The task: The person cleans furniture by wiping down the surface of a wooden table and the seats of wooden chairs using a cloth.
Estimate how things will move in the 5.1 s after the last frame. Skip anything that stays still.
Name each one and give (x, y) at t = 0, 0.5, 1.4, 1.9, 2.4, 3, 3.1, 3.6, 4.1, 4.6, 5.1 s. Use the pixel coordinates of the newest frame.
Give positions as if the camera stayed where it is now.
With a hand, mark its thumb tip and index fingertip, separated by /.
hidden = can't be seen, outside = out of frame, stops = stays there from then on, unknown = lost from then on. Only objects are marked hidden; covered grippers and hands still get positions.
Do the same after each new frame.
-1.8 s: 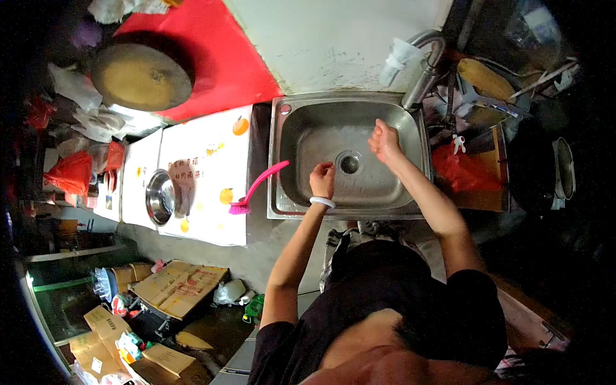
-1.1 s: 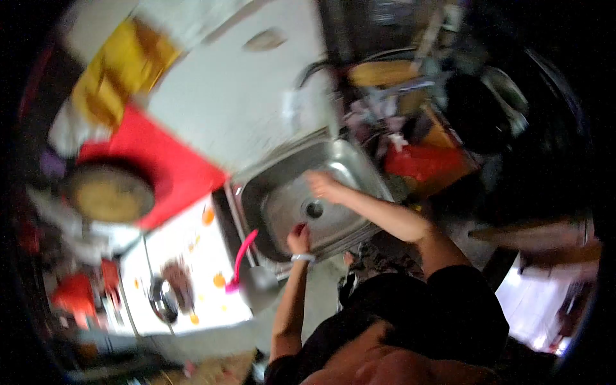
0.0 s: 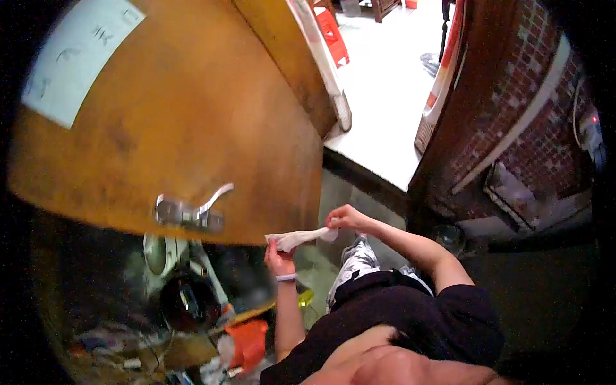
thin white wiping cloth: (300, 237) (356, 106) outside outside outside outside outside outside outside outside outside
left hand: (270, 239)/(276, 236) (353, 98)/(356, 93) outside outside (333, 1)/(333, 1) outside outside outside outside outside outside
right hand: (329, 223)/(328, 225) (349, 110)/(345, 109) outside outside outside outside outside outside outside outside outside

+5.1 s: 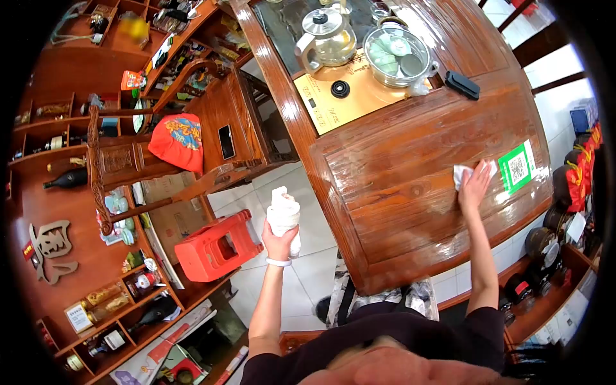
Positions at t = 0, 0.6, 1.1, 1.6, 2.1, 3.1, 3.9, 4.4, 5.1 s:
thin white wiping cloth: (470, 175) (331, 112) (301, 81) (321, 93) (354, 106) (393, 122) (431, 132) (443, 163) (480, 67)
folded white towel: (283, 216) (275, 233) (280, 232) (285, 226) (283, 226) (374, 151) (407, 118) (413, 121) (413, 121)
black rectangular case: (462, 85) (462, 85) (462, 85) (462, 85) (462, 85) (462, 85) (462, 85) (462, 85) (441, 63)
left hand: (297, 225)/(281, 212) (288, 242)/(274, 231) (291, 238)/(280, 228) (295, 234)/(286, 223) (296, 233)/(287, 223) (367, 171)/(365, 139) (396, 133)/(405, 104) (442, 116)/(443, 86) (449, 78)/(440, 64)
right hand: (462, 166)/(476, 153) (341, 121)/(339, 115) (308, 97)/(307, 87) (336, 99)/(337, 94) (358, 120)/(361, 118) (403, 134)/(402, 128) (441, 145)/(443, 131) (448, 181)/(449, 163) (474, 72)/(476, 63)

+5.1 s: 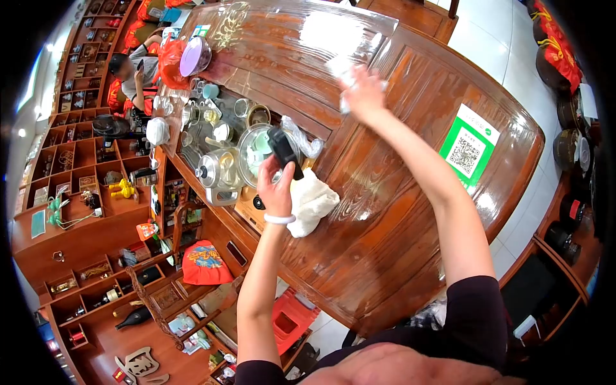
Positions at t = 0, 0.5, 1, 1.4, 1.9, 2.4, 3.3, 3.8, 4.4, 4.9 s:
thin white wiping cloth: (348, 81) (463, 80) (332, 132) (303, 114) (371, 168) (497, 108) (556, 174) (336, 305) (318, 261) (435, 262)
black rectangular case: (284, 151) (317, 146) (298, 158) (307, 152) (315, 142) (321, 142) stops
left hand: (294, 164)/(281, 155) (323, 157)/(308, 148) (304, 168)/(291, 161) (314, 161)/(300, 155) (322, 154)/(308, 146) (327, 167)/(310, 152) (314, 308)/(314, 307) (331, 328)/(332, 326) (344, 360)/(346, 358) (339, 352)/(340, 350)
right hand: (344, 96)/(343, 80) (462, 82)/(466, 69) (344, 152)/(333, 138) (314, 134)/(304, 125) (380, 187)/(368, 174) (500, 114)/(504, 101) (536, 163)/(537, 159) (351, 319)/(349, 302) (329, 278)/(326, 264) (428, 279)/(434, 269)

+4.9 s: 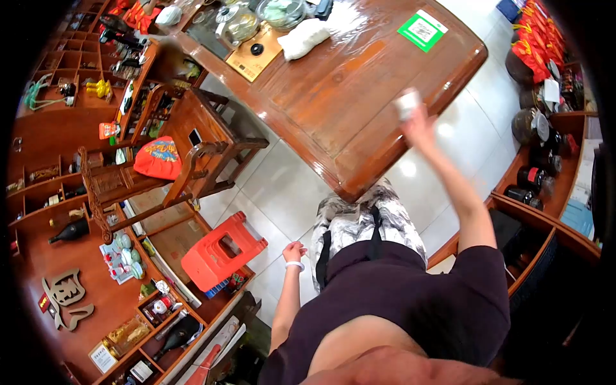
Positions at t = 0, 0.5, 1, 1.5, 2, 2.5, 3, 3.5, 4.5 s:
thin white wiping cloth: (407, 104) (415, 116) (369, 174) (476, 74) (348, 197) (412, 114) (454, 29) (456, 31) (335, 65)
folded white towel: (304, 38) (304, 38) (304, 38) (304, 38) (304, 38) (304, 38) (302, 35) (330, 91) (313, 82)
left hand: (299, 243)/(300, 242) (309, 209)/(309, 208) (338, 172)/(331, 183) (340, 176)/(333, 185) (339, 179)/(331, 185) (307, 171)/(301, 171) (319, 37)/(308, 24) (343, 95)/(329, 86) (302, 74)/(310, 76)
right hand: (402, 126)/(407, 113) (405, 132)/(420, 121) (382, 141)/(365, 159) (471, 75)/(469, 80) (350, 168)/(342, 177) (410, 139)/(419, 122) (446, 43)/(457, 36) (448, 45)/(459, 36) (329, 67)/(323, 60)

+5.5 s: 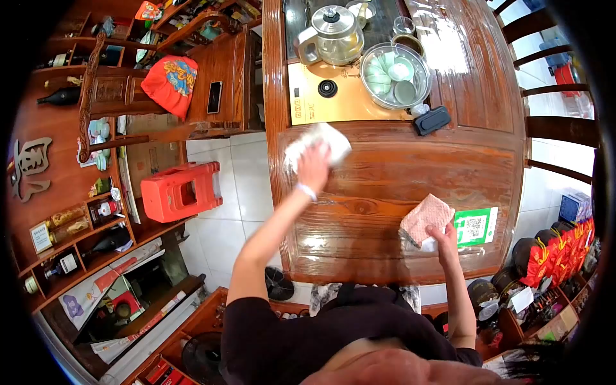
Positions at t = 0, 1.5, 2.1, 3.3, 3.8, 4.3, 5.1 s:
thin white wiping cloth: (428, 244) (418, 248) hidden (422, 212) (439, 260) (426, 269) (452, 296)
folded white towel: (318, 147) (279, 112) (319, 199) (325, 164) (400, 226) (363, 215) (310, 272)
folded pink towel: (426, 218) (420, 221) (402, 154) (392, 118) stops
left hand: (325, 159)/(327, 146) (281, 121)/(283, 108) (328, 210)/(328, 193) (344, 171)/(335, 154) (406, 243)/(416, 232) (375, 221)/(378, 215) (319, 276)/(308, 267)
right hand: (429, 228)/(430, 218) (421, 232)/(424, 220) (402, 148)/(404, 148) (429, 199)/(431, 189) (450, 250)/(450, 245) (434, 259)/(435, 253) (470, 294)/(459, 288)

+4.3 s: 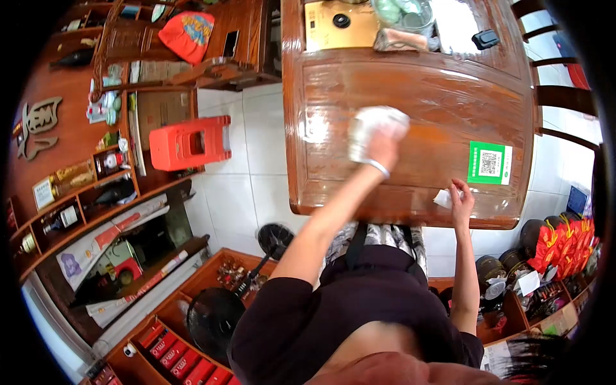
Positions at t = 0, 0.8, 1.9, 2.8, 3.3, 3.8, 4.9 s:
thin white wiping cloth: (445, 198) (471, 241) (509, 226) (433, 136) (485, 134) (461, 49) (525, 152)
folded white towel: (376, 132) (323, 202) (403, 171) (395, 135) (447, 66) (464, 48) (464, 48)
black rectangular case: (485, 39) (485, 39) (485, 39) (485, 39) (485, 39) (491, 38) (471, 27)
left hand: (389, 139)/(392, 134) (327, 203)/(316, 191) (390, 175)/(392, 161) (383, 151)/(391, 131) (426, 80)/(432, 65) (489, 49)/(486, 29) (472, 52)/(464, 32)
right hand: (452, 185)/(453, 181) (489, 240)/(477, 232) (508, 232)/(508, 225) (432, 160)/(436, 146) (471, 157)/(482, 139) (455, 83)/(461, 65) (517, 146)/(535, 143)

